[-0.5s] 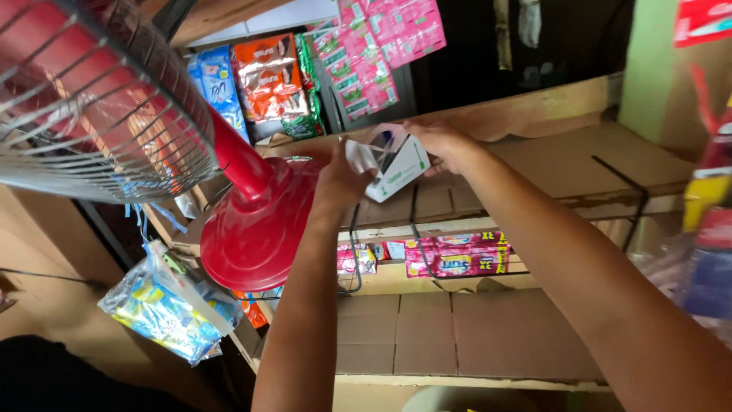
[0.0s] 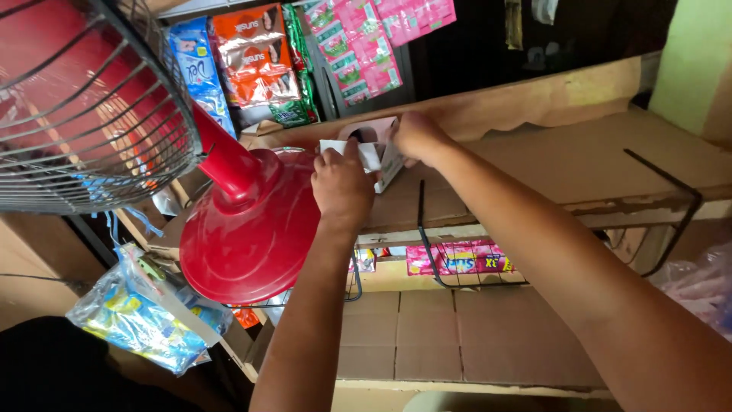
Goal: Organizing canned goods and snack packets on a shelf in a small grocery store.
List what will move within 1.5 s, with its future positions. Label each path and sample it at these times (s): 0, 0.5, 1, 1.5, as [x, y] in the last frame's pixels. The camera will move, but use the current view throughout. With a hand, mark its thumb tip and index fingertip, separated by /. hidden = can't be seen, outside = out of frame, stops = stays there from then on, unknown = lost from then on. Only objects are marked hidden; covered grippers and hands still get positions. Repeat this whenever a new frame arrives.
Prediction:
small white open carton: [366, 151] [353, 155] [351, 164] hidden
left hand: [379, 175]/[351, 139] [368, 183]/[368, 180] [366, 197]/[366, 179] unknown
right hand: [383, 133]/[390, 138] [370, 154]/[367, 153] [388, 163]/[387, 164] [466, 332]/[452, 318]

